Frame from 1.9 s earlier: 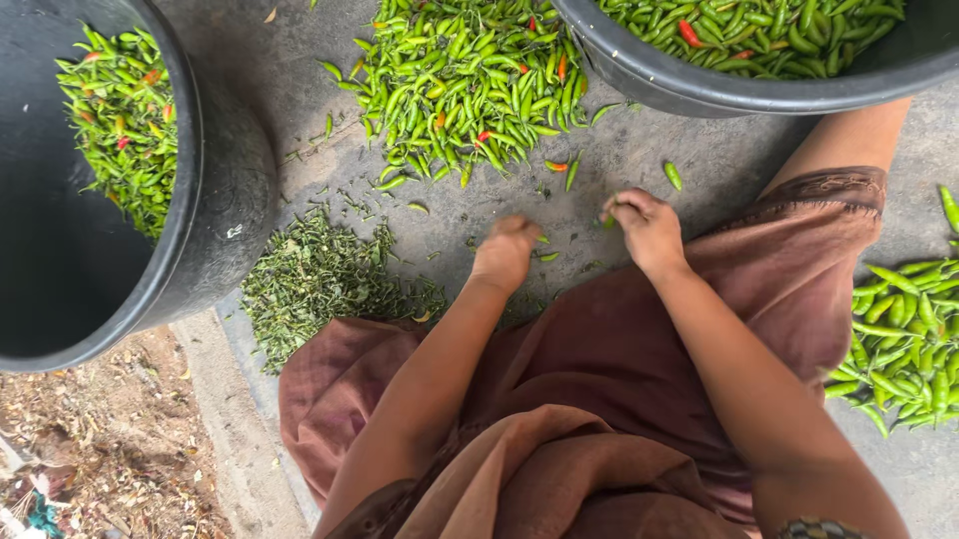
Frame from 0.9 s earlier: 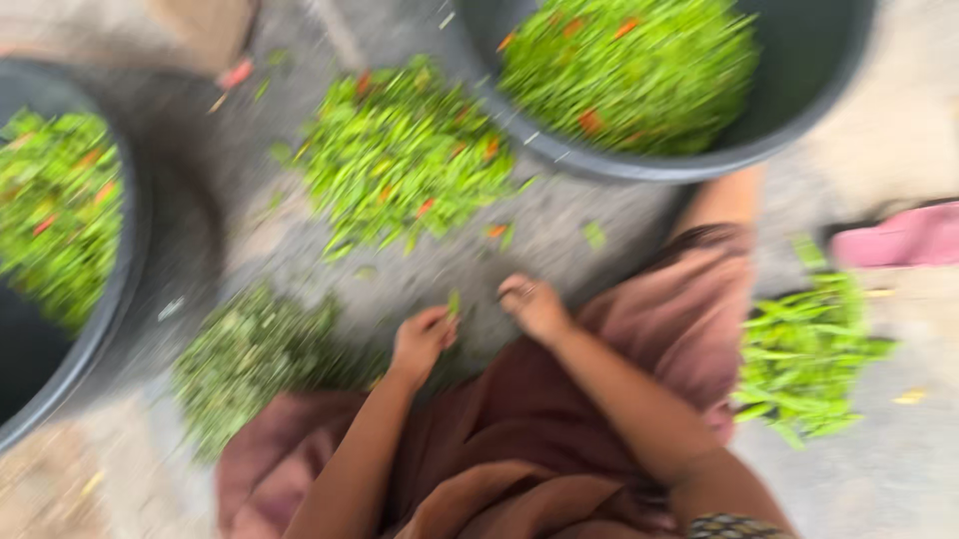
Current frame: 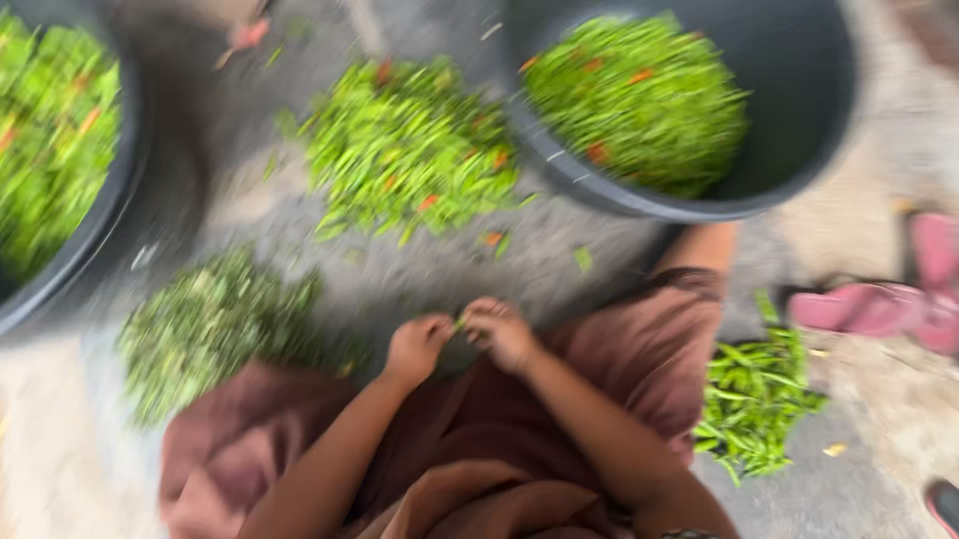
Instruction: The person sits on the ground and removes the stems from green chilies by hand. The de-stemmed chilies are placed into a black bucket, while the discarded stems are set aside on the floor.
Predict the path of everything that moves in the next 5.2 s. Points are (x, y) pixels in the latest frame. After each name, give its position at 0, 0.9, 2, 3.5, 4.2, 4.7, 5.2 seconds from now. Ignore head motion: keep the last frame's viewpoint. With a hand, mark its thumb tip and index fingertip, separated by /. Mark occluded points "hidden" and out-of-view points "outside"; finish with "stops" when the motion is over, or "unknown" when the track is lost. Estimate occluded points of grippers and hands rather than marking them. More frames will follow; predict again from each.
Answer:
small orange chili: (491, 238) (490, 230) (446, 343) hidden hidden hidden hidden
slim green chili: (502, 246) (502, 246) (502, 246) (442, 324) hidden hidden hidden
plump green chili: (583, 259) (583, 259) (583, 259) (583, 259) (526, 254) (511, 219) hidden
left hand: (450, 329)/(447, 327) (469, 353)/(479, 306) (441, 348)/(444, 336) (436, 326)/(435, 323) (413, 284)/(422, 287) (399, 272)/(389, 258) (456, 308)/(450, 307)
right hand: (467, 317)/(467, 316) (483, 222)/(507, 222) (459, 337)/(454, 338) (437, 311)/(440, 308) (517, 253)/(516, 250) (531, 184)/(534, 193) (361, 194)/(351, 182)

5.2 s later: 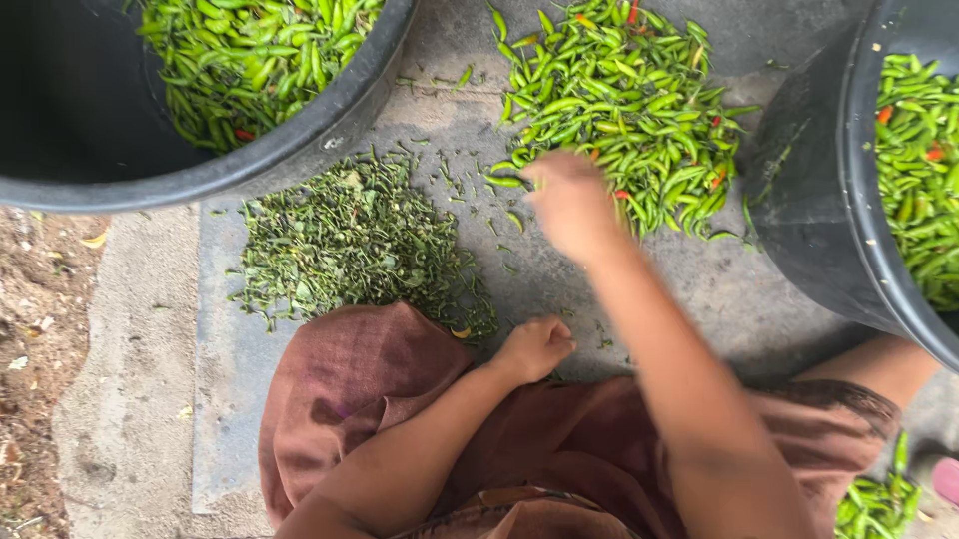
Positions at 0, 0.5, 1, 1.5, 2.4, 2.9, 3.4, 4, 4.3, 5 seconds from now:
bunch of green and red chilies: hidden (623, 198) (625, 279) (622, 269) (616, 311) stops
handful of large green chilies: hidden hidden hidden hidden (700, 312) (630, 268) (646, 351) (651, 353) (652, 358) (806, 396)
left hand: (572, 344)/(562, 335) (567, 343)/(558, 338) (560, 347)/(550, 339) (556, 335)/(547, 326) (550, 347)/(535, 350) (557, 370)/(536, 382) (558, 376)/(535, 386) (554, 330)/(543, 328) (538, 317)/(537, 312) (528, 333)/(524, 320)
right hand: (541, 200)/(537, 183) (556, 208)/(554, 192) (620, 325)/(613, 311) (598, 230)/(630, 209) (698, 281)/(706, 288) (598, 277)/(602, 264) (621, 349)/(637, 351) (644, 330)/(629, 316) (635, 330)/(639, 329) (777, 382)/(802, 383)

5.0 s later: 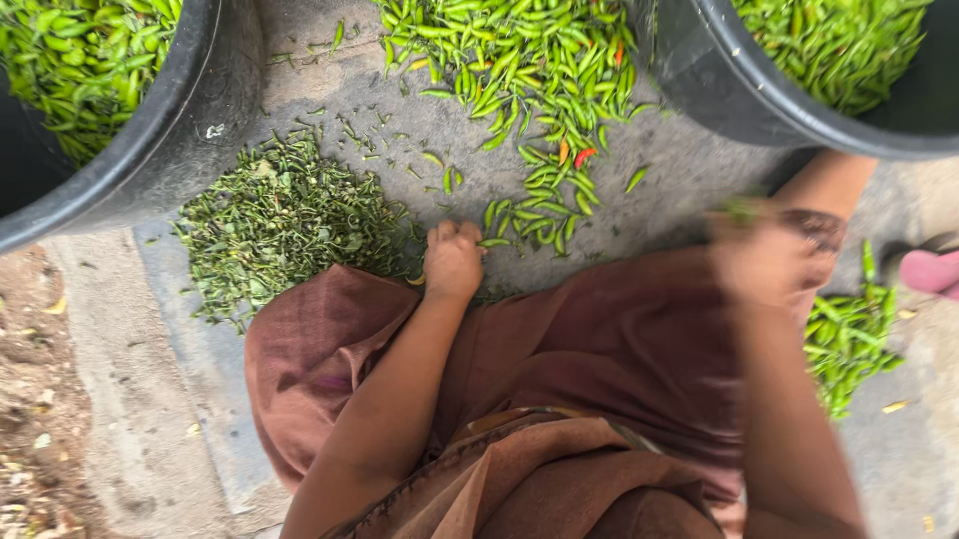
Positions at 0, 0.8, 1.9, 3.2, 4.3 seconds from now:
long green chili: (493, 243) (508, 240) (711, 411) hidden hidden
left hand: (481, 248)/(474, 237) (490, 247)/(486, 243) (699, 466)/(714, 458) (596, 442)/(571, 407) (511, 186)/(505, 190)
right hand: (712, 210)/(737, 203) (716, 284)/(714, 263) (675, 397)/(682, 377) (633, 346)/(628, 332) (560, 208)/(567, 196)

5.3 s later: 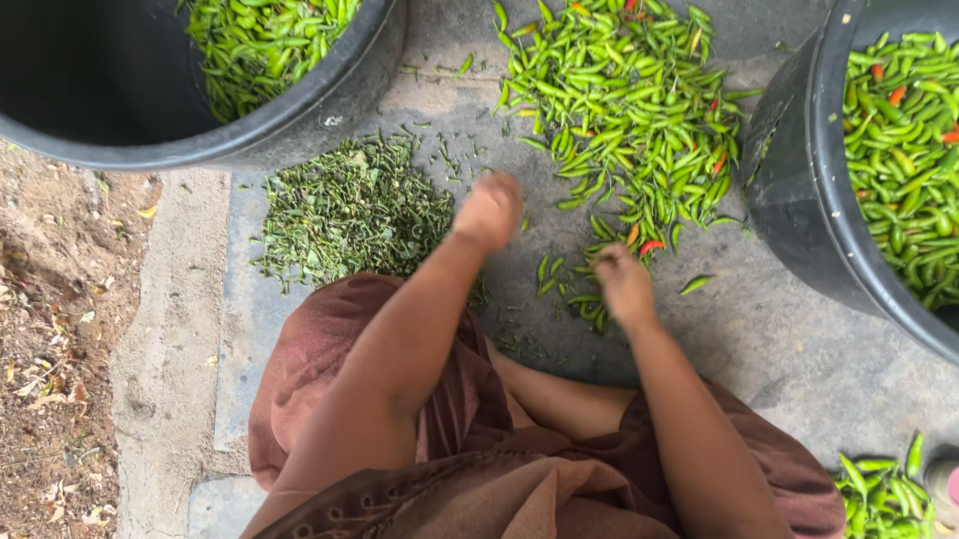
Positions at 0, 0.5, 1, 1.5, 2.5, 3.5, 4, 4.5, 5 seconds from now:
handful of small green chilies: hidden hidden hidden hidden (515, 200) (549, 166) (572, 209) (551, 168) (588, 228)
left hand: (513, 196)/(515, 174) (518, 197)/(502, 173) (507, 185)/(497, 171) (520, 181)/(520, 184) (535, 195)/(537, 199) (558, 169)/(556, 166) (589, 229)/(581, 213) (554, 157)/(565, 157) (607, 246)/(600, 230)
right hand: (597, 264)/(596, 258) (563, 279)/(564, 279) (548, 288)/(553, 270) (560, 282)/(560, 274) (541, 277)/(541, 269) (525, 247)/(521, 241) (603, 212)/(607, 214) (508, 269)/(496, 258) (619, 232)/(622, 227)

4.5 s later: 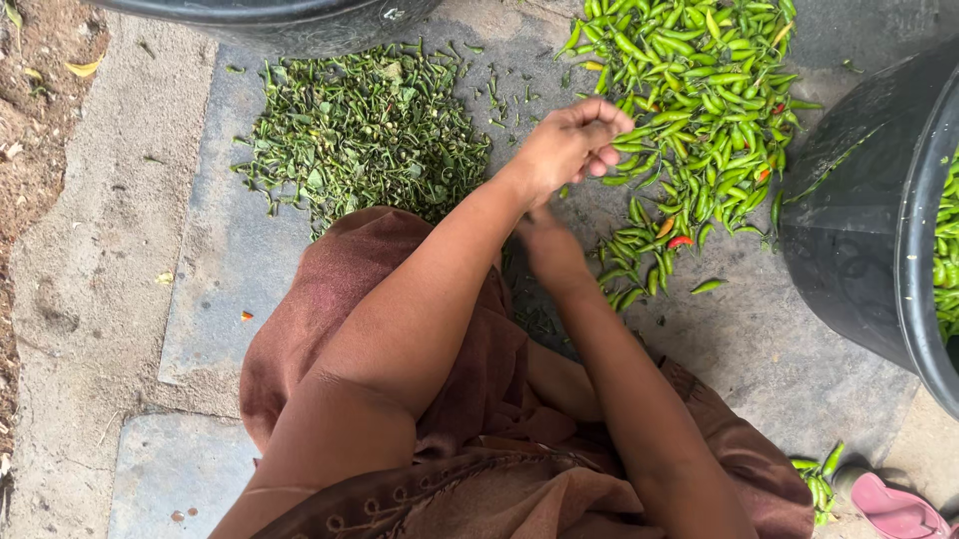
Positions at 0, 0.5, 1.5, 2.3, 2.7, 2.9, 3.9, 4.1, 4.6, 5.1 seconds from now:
handful of small green chilies: (607, 142) (625, 214) (596, 249) (604, 260) (598, 233) (597, 229) (608, 231) (609, 229) (599, 242) (601, 204)
left hand: (615, 131)/(624, 133) (643, 237)/(633, 218) (608, 256)/(593, 256) (625, 249)/(608, 257) (610, 246)/(602, 241) (616, 236)/(606, 236) (618, 253)/(608, 235) (619, 220)/(612, 222) (610, 264)/(598, 253) (623, 197)/(616, 205)
right hand: (519, 235)/(508, 221) (654, 224)/(659, 221) (615, 265)/(622, 261) (622, 254)/(624, 254) (619, 297)/(627, 308) (618, 296)/(631, 305) (611, 261)/(612, 264) (596, 279)/(604, 292) (616, 259)/(613, 264) (602, 230)/(604, 224)

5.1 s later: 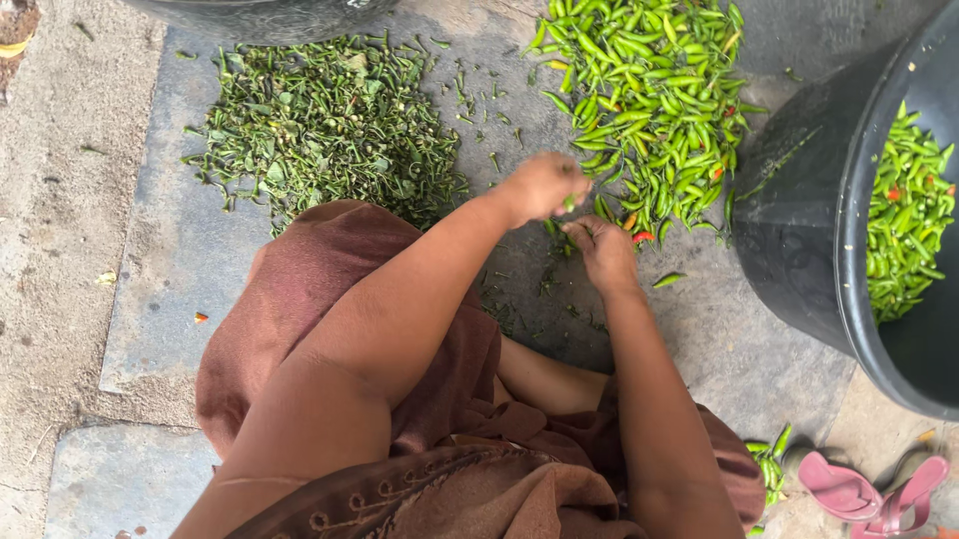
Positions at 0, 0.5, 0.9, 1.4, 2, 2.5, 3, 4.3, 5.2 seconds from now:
handful of small green chilies: (569, 201) (580, 192) (580, 233) (571, 171) (561, 199) (586, 197) (567, 194) (532, 214) (527, 239)
left hand: (590, 194)/(583, 202) (600, 206)/(585, 198) (575, 242)/(573, 235) (588, 154)/(591, 165) (581, 196)/(566, 192) (607, 172)/(593, 192) (598, 173)/(577, 183) (560, 231)/(531, 206) (526, 250)/(517, 236)
right hand: (569, 227)/(572, 221) (609, 227)/(607, 224) (592, 238)/(598, 239) (558, 225)/(557, 219) (576, 223)/(576, 221) (575, 264)/(571, 263) (589, 267)/(601, 261) (567, 256)/(571, 250) (538, 252)/(551, 254)

